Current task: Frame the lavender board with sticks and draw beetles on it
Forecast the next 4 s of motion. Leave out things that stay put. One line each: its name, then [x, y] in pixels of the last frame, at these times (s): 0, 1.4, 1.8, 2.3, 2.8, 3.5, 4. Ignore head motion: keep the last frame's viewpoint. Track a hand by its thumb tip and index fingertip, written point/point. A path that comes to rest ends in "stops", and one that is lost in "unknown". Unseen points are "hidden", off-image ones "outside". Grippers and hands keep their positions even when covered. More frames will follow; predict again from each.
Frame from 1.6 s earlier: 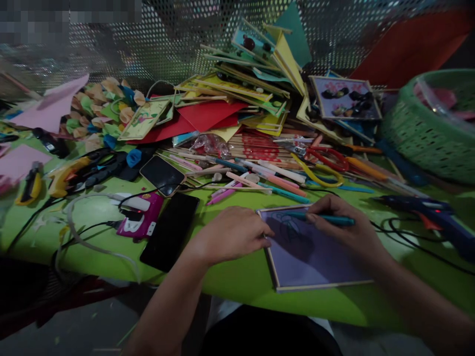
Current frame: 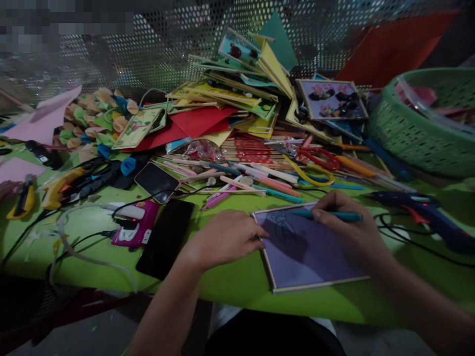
teal marker pen: [330, 215] [322, 224] [320, 226] [318, 226] [318, 227] [320, 230] [322, 230]
left hand: [264, 246]/[268, 241] [244, 203]/[256, 187] [251, 211]/[251, 207] stops
right hand: [312, 210]/[320, 213] [303, 226]/[307, 221] [300, 224]/[309, 226] [301, 226]/[308, 227] [299, 225]/[310, 228] [300, 228]/[308, 230] [301, 228]/[313, 230]

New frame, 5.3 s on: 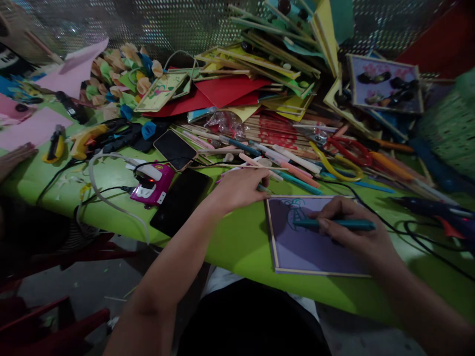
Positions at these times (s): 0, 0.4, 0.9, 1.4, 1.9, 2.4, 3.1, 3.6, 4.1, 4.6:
teal marker pen: [335, 224] [335, 224] [339, 224] [343, 214] [341, 214] [346, 215] stops
right hand: [314, 219]/[325, 224] [313, 220]/[324, 225] [319, 216]/[328, 223] [326, 207]/[334, 212] [324, 208]/[331, 214] stops

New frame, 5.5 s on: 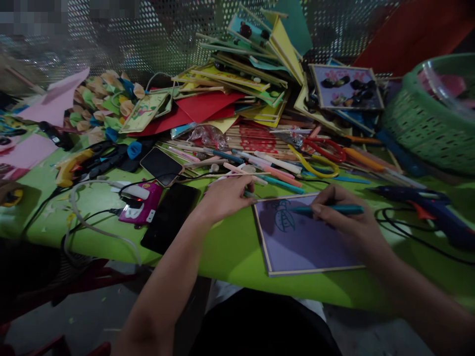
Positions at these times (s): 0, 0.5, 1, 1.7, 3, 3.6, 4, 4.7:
teal marker pen: [328, 210] [322, 208] [319, 207] [319, 207] [308, 210] [345, 197] [349, 191] [347, 190]
right hand: [310, 206]/[318, 209] [304, 205]/[312, 206] [302, 204]/[311, 206] [301, 203]/[312, 205] [290, 209]/[300, 209] [328, 192]/[332, 192] [333, 183]/[336, 189] [338, 182]/[337, 188]

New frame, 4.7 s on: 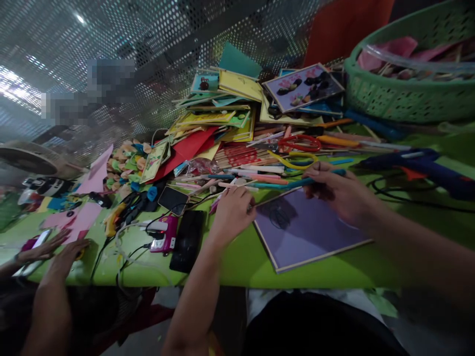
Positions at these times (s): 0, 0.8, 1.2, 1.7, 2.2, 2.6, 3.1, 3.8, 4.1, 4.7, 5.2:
teal marker pen: [315, 179] [296, 211] [293, 211] [296, 211] [289, 213] [289, 213] [289, 216] [297, 214] [296, 215] [292, 216] [291, 218]
right hand: [304, 175]/[310, 179] [277, 215]/[290, 213] [274, 215]/[289, 214] [277, 216]/[289, 214] [271, 217]/[284, 215] [270, 218]/[283, 216] [272, 223]/[282, 219] [278, 216]/[293, 217] [276, 217]/[291, 217] [273, 220]/[287, 220] [272, 222]/[286, 221]

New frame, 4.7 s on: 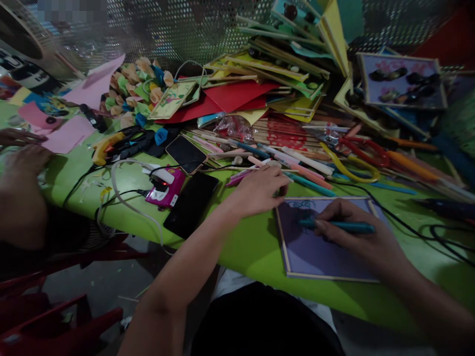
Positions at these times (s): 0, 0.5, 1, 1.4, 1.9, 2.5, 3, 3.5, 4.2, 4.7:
teal marker pen: [337, 225] [336, 227] [338, 226] [346, 229] [343, 230] [341, 231] [339, 230] [337, 233] [369, 212] [364, 217]
right hand: [312, 220]/[321, 225] [311, 223]/[319, 227] [315, 223]/[322, 226] [320, 223]/[333, 229] [317, 223]/[329, 229] [314, 227]/[323, 230] [313, 226]/[322, 230] [313, 230]/[321, 234] [344, 209]/[346, 204] [334, 211]/[347, 215]

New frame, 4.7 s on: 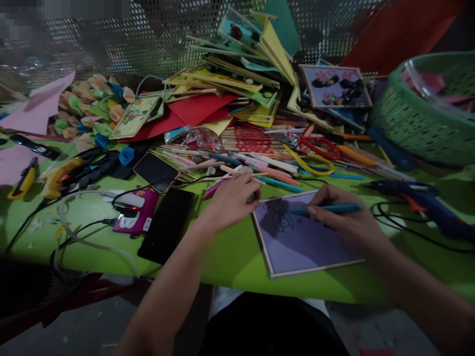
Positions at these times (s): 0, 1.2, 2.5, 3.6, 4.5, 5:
right hand: [302, 208]/[314, 209] [304, 206]/[314, 208] [305, 210]/[314, 213] [310, 208]/[324, 212] [306, 214]/[320, 218] [311, 216]/[322, 220]

